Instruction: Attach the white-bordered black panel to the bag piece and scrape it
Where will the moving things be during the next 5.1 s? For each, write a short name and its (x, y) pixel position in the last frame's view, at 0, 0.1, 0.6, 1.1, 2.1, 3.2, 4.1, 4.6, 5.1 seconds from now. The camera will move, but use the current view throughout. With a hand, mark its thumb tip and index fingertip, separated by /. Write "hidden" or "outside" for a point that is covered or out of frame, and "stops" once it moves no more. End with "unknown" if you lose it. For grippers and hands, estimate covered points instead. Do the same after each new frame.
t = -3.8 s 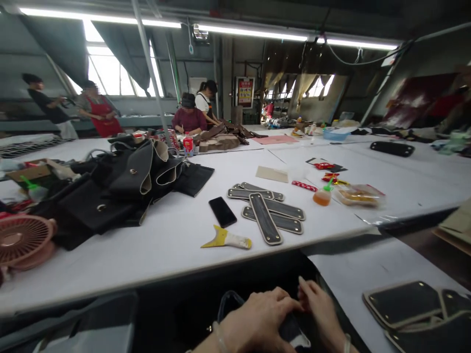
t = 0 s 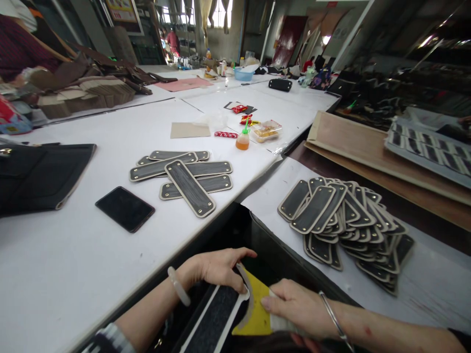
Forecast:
black bag piece with white-bordered panel: (213, 320) (213, 319) (210, 319) (209, 323) outside outside (209, 341) (209, 349) outside
yellow scraper tool: (258, 308) (257, 308) (256, 308) (253, 308) (232, 351) (257, 266) (230, 262) (234, 265) (237, 273)
left hand: (244, 299)/(257, 257) (244, 299)/(257, 256) (240, 295)/(254, 251) (237, 291)/(256, 250) (250, 296)/(250, 265) (223, 286)/(235, 277) (220, 283)/(212, 251) (222, 282)/(227, 264) (227, 292)/(232, 278)
right hand: (264, 302)/(272, 321) (262, 302)/(272, 322) (257, 304)/(266, 326) (256, 303)/(268, 326) outside (256, 277)/(249, 289) (214, 255)/(229, 244) (216, 258)/(230, 249) (220, 270)/(235, 263)

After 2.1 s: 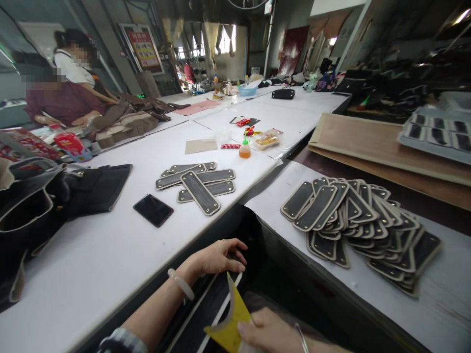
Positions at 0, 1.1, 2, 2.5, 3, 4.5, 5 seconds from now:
black bag piece with white-bordered panel: (206, 316) (207, 311) (211, 302) (211, 304) (208, 322) (213, 316) (203, 320)
yellow scraper tool: (235, 326) (255, 256) (231, 251) (235, 254) (238, 265) (234, 242) (219, 259)
left hand: (243, 272)/(247, 252) (221, 261)/(233, 259) (220, 261)/(217, 241) (221, 260)/(228, 250) (224, 266)/(231, 260) outside unknown
right hand: (238, 329)/(247, 352) (250, 259)/(248, 273) (217, 242)/(231, 236) (218, 244)/(232, 241) (222, 253)/(236, 252) (227, 253)/(231, 254) (220, 273)/(218, 256)

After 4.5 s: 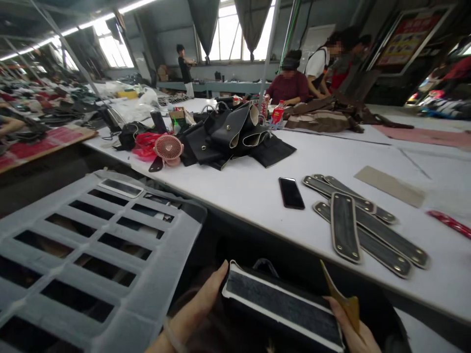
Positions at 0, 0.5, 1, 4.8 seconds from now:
black bag piece with white-bordered panel: (281, 309) (273, 297) hidden hidden
yellow scraper tool: (346, 308) (329, 297) (255, 267) (233, 253)
right hand: (331, 303)/(321, 304) (327, 307)/(323, 290) (250, 262)/(266, 263) (217, 255)/(229, 247)

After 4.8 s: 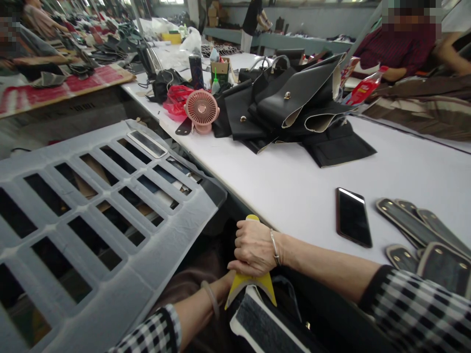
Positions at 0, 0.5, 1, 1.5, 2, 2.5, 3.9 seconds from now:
black bag piece with white-bordered panel: hidden hidden (272, 335) (270, 342) (266, 344) (266, 348) outside
yellow scraper tool: (252, 275) (252, 276) (257, 280) (259, 285) (263, 289) (266, 298) (261, 276)
right hand: (230, 269)/(247, 260) (231, 266)/(248, 261) (231, 266)/(250, 263) (234, 265)/(252, 265) (239, 263)/(256, 269) (244, 266)/(259, 277) (248, 288)/(253, 287)

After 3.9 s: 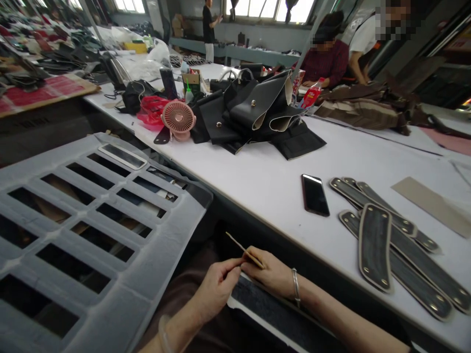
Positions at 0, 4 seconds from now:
black bag piece with white-bordered panel: (278, 314) (292, 317)
yellow scraper tool: (250, 255) (245, 308)
left hand: (243, 268)/(252, 260) (264, 266)/(259, 267)
right hand: (241, 267)/(245, 267) (230, 298)/(219, 281)

